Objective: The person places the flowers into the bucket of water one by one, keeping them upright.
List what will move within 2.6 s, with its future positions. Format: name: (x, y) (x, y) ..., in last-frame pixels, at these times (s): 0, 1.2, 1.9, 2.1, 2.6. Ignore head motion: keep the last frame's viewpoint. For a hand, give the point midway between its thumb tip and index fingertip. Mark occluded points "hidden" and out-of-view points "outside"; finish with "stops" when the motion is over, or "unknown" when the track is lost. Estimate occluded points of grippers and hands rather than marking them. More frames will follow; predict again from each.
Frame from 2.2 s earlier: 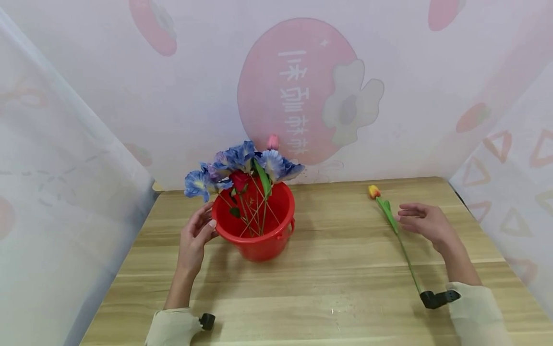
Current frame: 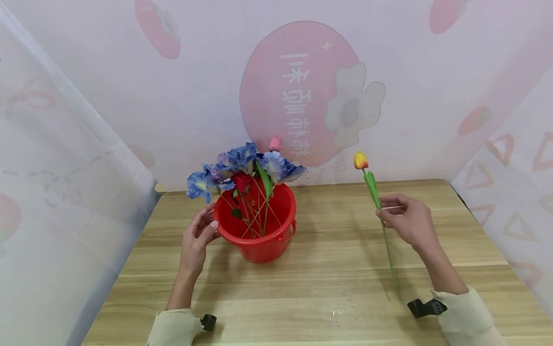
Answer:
yellow and orange tulip: (381, 211) (323, 179) (285, 153) (279, 149) (258, 155)
right hand: (366, 206) (308, 171) (271, 144) (264, 140) (244, 147)

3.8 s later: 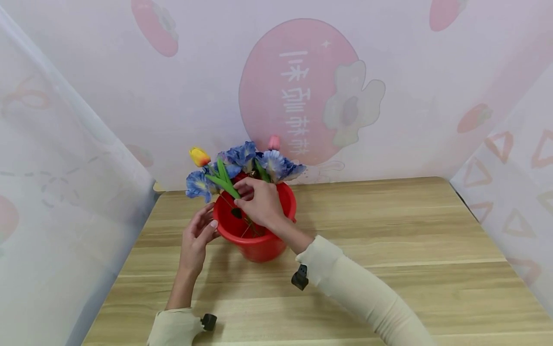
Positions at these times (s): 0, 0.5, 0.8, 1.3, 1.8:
right hand: (225, 194) (226, 199) (226, 198) (240, 197) (265, 195)

